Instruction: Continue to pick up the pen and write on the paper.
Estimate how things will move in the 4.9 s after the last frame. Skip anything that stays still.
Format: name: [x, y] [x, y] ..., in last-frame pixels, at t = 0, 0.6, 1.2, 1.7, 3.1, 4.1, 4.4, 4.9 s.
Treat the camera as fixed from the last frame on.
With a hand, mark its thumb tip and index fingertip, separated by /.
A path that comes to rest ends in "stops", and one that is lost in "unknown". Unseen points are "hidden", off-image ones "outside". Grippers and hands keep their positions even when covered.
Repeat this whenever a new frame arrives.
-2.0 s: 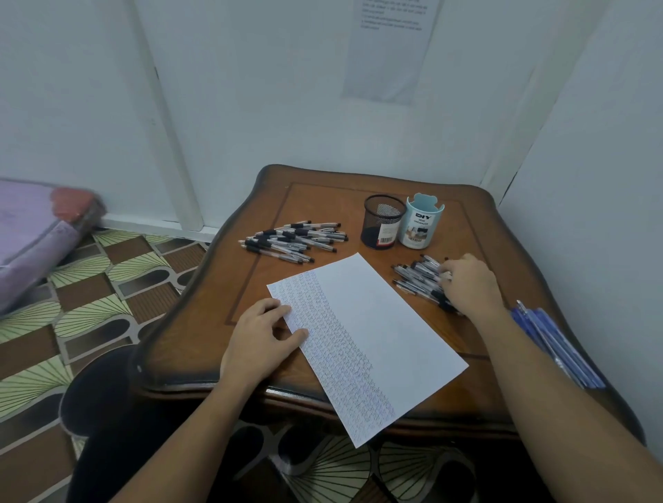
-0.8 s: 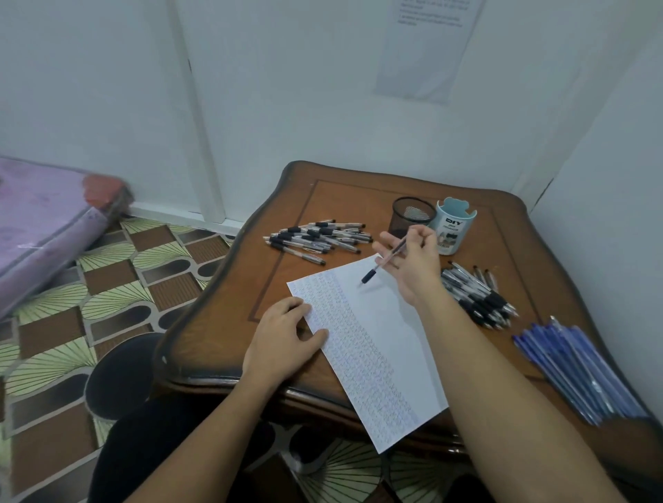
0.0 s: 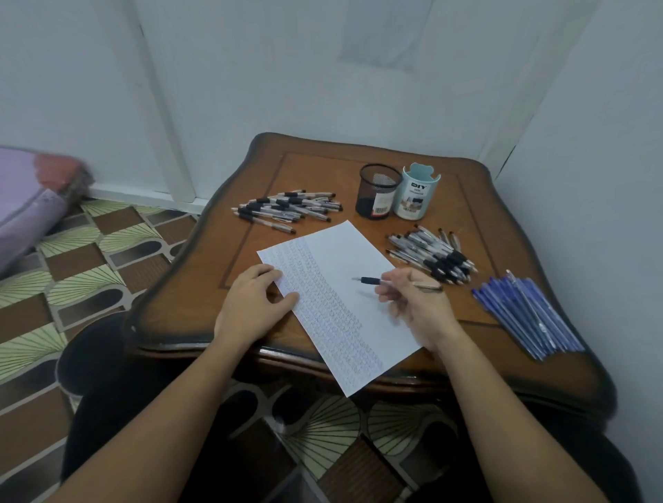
black-grip clear pen: [398, 284] [405, 309] [406, 306] [404, 308] [430, 300] [430, 232] [436, 239] hidden
right hand: [393, 269]/[383, 281] [366, 310]/[385, 327] [367, 310]/[386, 326] [369, 310]/[386, 326] [394, 285]/[395, 307] [424, 236]/[427, 220] [435, 241]/[433, 249] [314, 226]/[310, 223]

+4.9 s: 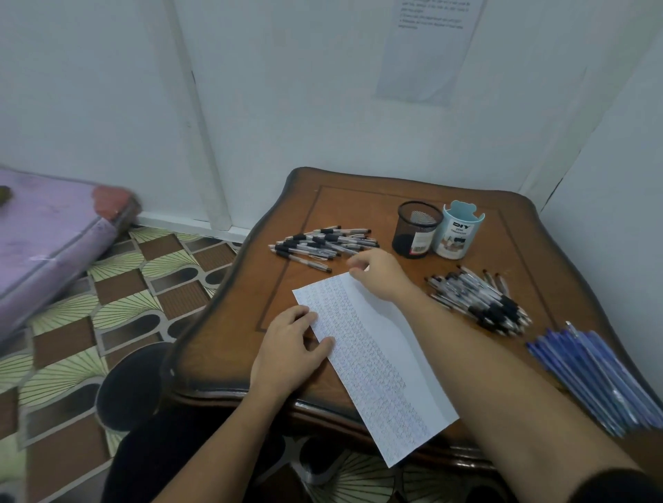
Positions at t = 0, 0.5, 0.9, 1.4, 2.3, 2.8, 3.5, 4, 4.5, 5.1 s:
black-grip clear pen: [302, 260] [316, 256] [427, 293] [438, 331] [449, 365] [453, 365] [452, 365] [455, 364] [463, 356] [456, 333]
left hand: [331, 332]/[315, 305] [328, 330]/[321, 307] [352, 354]/[333, 307] stops
right hand: [351, 267]/[346, 262] [334, 254]/[334, 258] [426, 238]/[415, 242] [467, 302]/[422, 318] [407, 362]/[430, 382] [411, 358]/[436, 381] [411, 358]/[435, 381] [414, 359]/[438, 381] [465, 319]/[436, 329] [442, 313]/[432, 305]

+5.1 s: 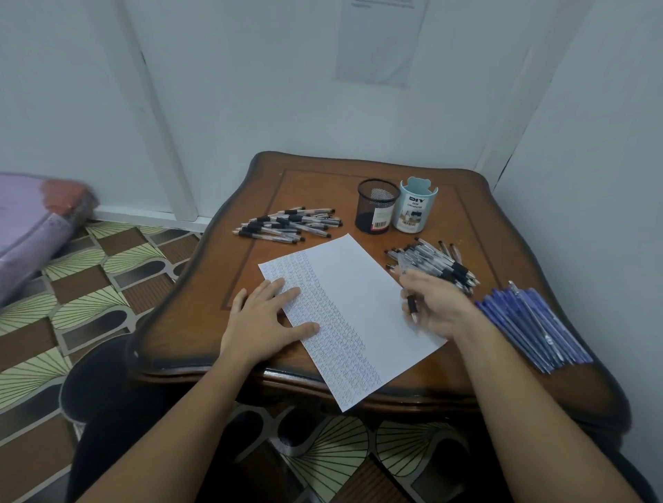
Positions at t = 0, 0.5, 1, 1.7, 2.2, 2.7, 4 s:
black-grip clear pen: [410, 296] [446, 260] hidden hidden hidden hidden hidden
black-grip clear pen: hidden hidden hidden [330, 217] [390, 265] [402, 301] [409, 323]
right hand: [399, 278]/[390, 273] [442, 250]/[443, 257] [364, 235]/[357, 238] [345, 210]/[343, 210] [383, 214]/[380, 225] [403, 282]/[384, 296] [379, 327]/[395, 337]

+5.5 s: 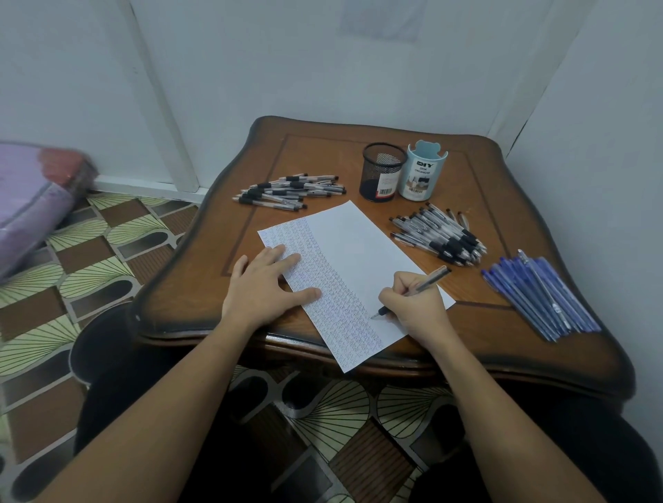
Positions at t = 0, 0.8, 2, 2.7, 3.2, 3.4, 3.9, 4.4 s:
black-grip clear pen: [413, 291] [420, 283] [451, 221] hidden hidden hidden hidden hidden
black-grip clear pen: hidden hidden hidden [279, 199] [341, 187] [386, 207] [399, 251] [417, 290]
right hand: [383, 294]/[400, 302] [423, 244]/[402, 255] [453, 215]/[447, 225] [302, 200]/[299, 205] [365, 162]/[365, 161] [396, 165]/[390, 164] [431, 216]/[388, 244] [381, 277]/[404, 297]

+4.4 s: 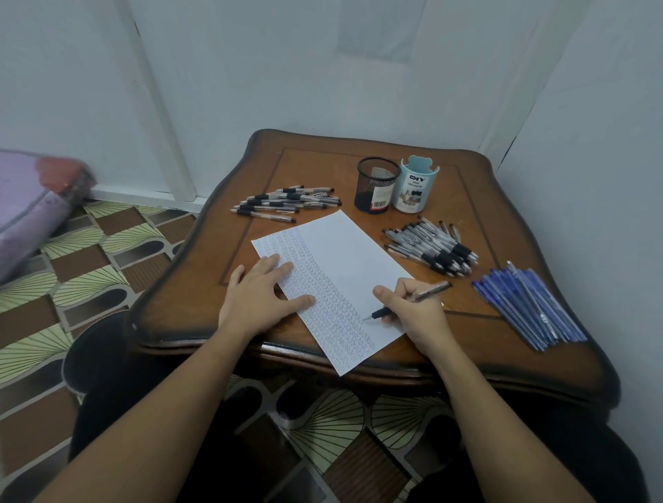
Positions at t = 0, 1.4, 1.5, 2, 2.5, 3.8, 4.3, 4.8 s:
black-grip clear pen: [409, 301] [405, 301] [407, 299] [407, 300] [407, 299] [409, 297] [423, 279] [414, 248]
right hand: [374, 288]/[396, 307] [382, 300]/[400, 311] [384, 299]/[401, 310] [384, 299]/[402, 311] [384, 297]/[401, 311] [387, 295]/[403, 306] [408, 254]/[405, 273] [412, 226]/[404, 242]

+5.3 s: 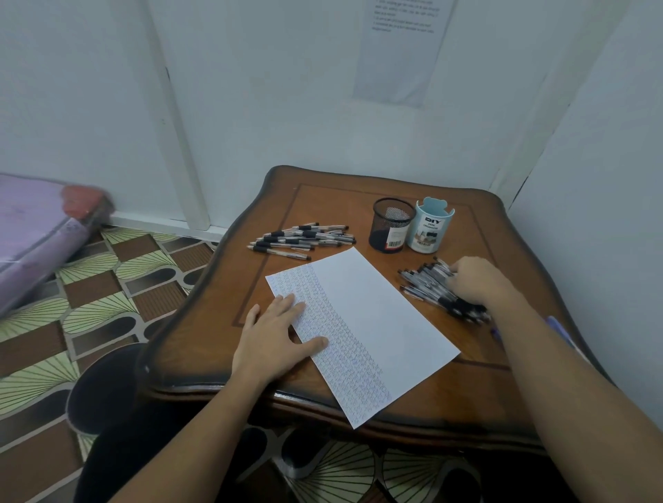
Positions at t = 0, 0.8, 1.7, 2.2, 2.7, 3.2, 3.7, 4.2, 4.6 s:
black-grip clear pen: [281, 253] [284, 250] [418, 313] [431, 346] stops
right hand: [449, 278]/[452, 281] [305, 246]/[305, 252] [451, 285]/[411, 303] [384, 337]/[402, 354] [390, 348]/[414, 366] stops

